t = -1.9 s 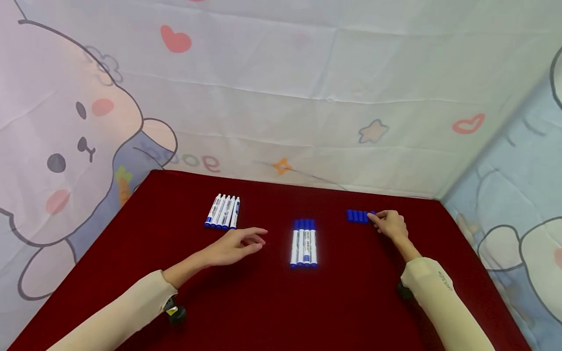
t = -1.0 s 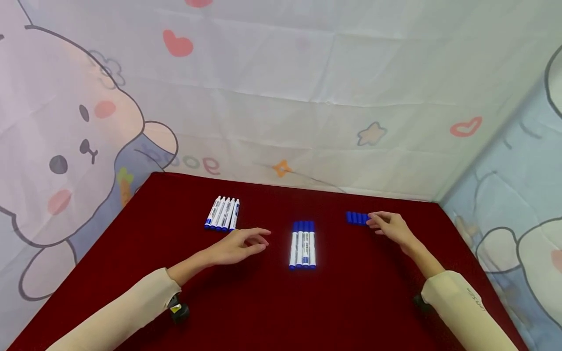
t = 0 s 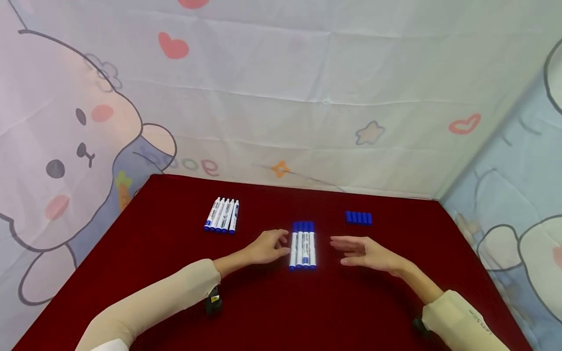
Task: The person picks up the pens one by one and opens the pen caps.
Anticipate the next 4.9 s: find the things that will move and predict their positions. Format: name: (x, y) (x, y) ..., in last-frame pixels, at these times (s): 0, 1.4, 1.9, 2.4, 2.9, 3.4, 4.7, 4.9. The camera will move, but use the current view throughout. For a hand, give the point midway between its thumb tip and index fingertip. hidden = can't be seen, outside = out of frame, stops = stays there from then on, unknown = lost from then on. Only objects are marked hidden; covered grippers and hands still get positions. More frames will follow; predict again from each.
white marker with blue end: (293, 250) (270, 247) (283, 261) (287, 254) (286, 253) hidden (246, 230) (239, 222)
blue marker cap: (296, 226) (289, 241) (310, 263) (313, 255) (308, 255) hidden (327, 252) (327, 253)
left hand: (286, 238) (273, 245) (289, 258) (293, 253) (296, 253) unknown
right hand: (331, 244) (328, 246) (312, 245) (301, 253) (306, 257) unknown

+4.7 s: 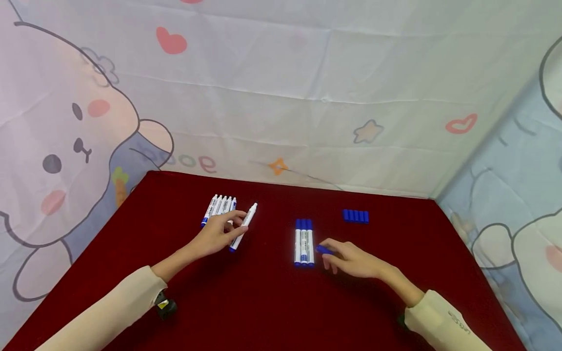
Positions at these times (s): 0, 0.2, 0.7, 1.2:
white marker with blue end: (243, 227) (236, 219) (218, 207) (210, 202)
left hand: (248, 220) (241, 212) (222, 201) (215, 195)

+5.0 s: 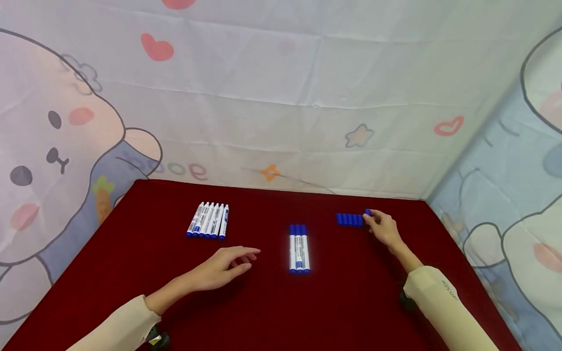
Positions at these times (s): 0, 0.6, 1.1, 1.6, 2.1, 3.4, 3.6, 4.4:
white marker with blue end: (292, 253) (292, 253) (292, 253) (292, 253) (292, 253) (277, 251) (269, 247) (276, 261)
blue marker cap: (292, 229) (292, 229) (292, 229) (292, 229) (292, 229) (289, 232) (287, 236) (302, 261)
left hand: (255, 253) (259, 253) (261, 251) (264, 250) (280, 236) (279, 245) (272, 244) (281, 259)
right hand: (360, 210) (358, 215) (361, 212) (337, 220) (323, 237) (322, 247) (321, 246) (304, 248)

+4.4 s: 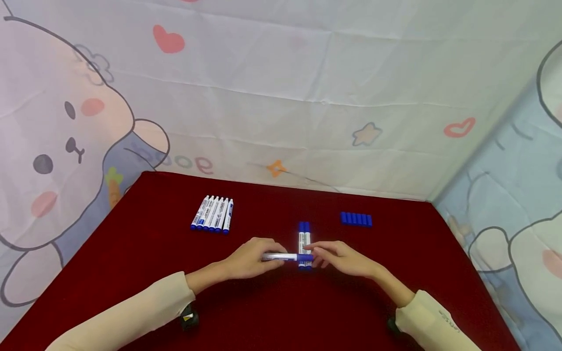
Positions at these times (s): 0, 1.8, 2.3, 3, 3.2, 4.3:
white marker with blue end: (278, 256) (265, 240) (260, 250) (236, 229) (229, 221) (192, 204)
blue marker cap: (305, 257) hidden (332, 253) (331, 257) (331, 259) (329, 262)
left hand: (284, 255) (267, 236) (264, 244) (242, 221) (234, 211) (199, 195)

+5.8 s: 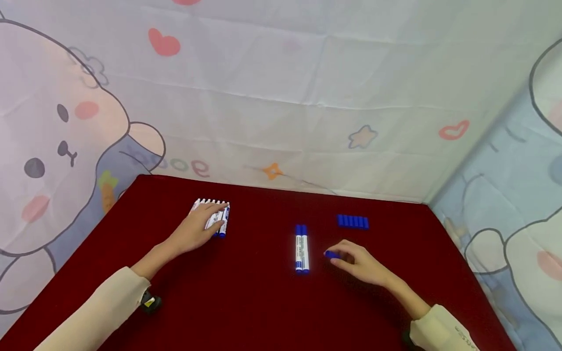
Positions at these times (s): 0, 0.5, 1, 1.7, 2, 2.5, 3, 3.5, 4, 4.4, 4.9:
blue marker cap: (332, 254) (349, 228) (371, 220) (376, 217) (373, 219) stops
left hand: (227, 212) (259, 247) (262, 255) (264, 256) (264, 256) (265, 257) (265, 255) (266, 252) (275, 235) (291, 235) (295, 238)
right hand: (324, 251) (342, 229) (363, 218) (368, 214) (366, 217) (367, 216) (347, 215) (319, 239) (318, 247) stops

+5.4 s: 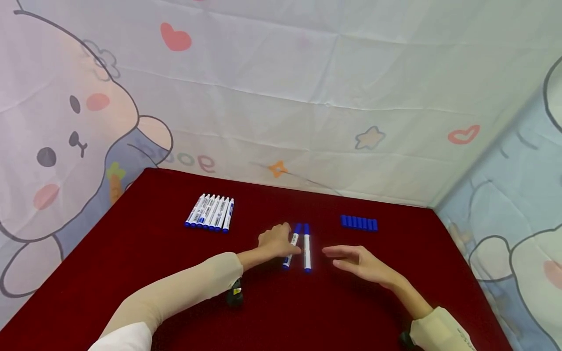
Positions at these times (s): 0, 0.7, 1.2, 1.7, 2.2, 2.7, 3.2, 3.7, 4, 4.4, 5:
white marker with blue end: (291, 252) (268, 248) (277, 259) (281, 252) (284, 254) (267, 247) (252, 240) (246, 238) (234, 223) (221, 214) (197, 201)
blue marker cap: (298, 228) (290, 233) (303, 260) (306, 253) (306, 256) (317, 249) (326, 243) (327, 250) (328, 251) (328, 254) (327, 257)
left hand: (292, 240) (273, 242) (278, 257) (285, 251) (290, 252) unknown
right hand: (323, 250) (320, 249) (304, 243) (295, 251) (299, 255) unknown

